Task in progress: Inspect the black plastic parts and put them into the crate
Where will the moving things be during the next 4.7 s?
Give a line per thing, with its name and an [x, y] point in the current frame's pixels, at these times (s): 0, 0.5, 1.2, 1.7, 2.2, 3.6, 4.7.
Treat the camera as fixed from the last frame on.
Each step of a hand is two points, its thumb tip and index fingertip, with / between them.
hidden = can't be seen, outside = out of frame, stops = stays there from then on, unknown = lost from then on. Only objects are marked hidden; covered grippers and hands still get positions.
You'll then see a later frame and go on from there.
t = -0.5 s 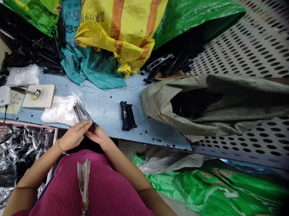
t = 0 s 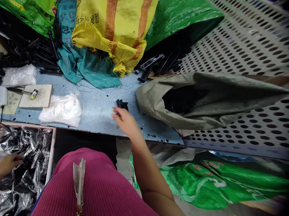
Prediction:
black plastic part: [122, 108] [113, 110] [81, 101] [80, 112] [30, 147] outside outside
small clear plastic bag: hidden hidden [70, 108] [80, 112] [40, 143] hidden hidden
left hand: [26, 160]/[23, 162] [48, 133]/[48, 133] [69, 112]/[74, 111] [81, 131]/[92, 123] [38, 146]/[40, 144] outside outside
right hand: [112, 116]/[111, 110] [116, 117]/[115, 116] [83, 112]/[82, 111] [82, 123]/[81, 120] [83, 127]/[84, 125] [49, 130]/[47, 130] [38, 142]/[36, 143]

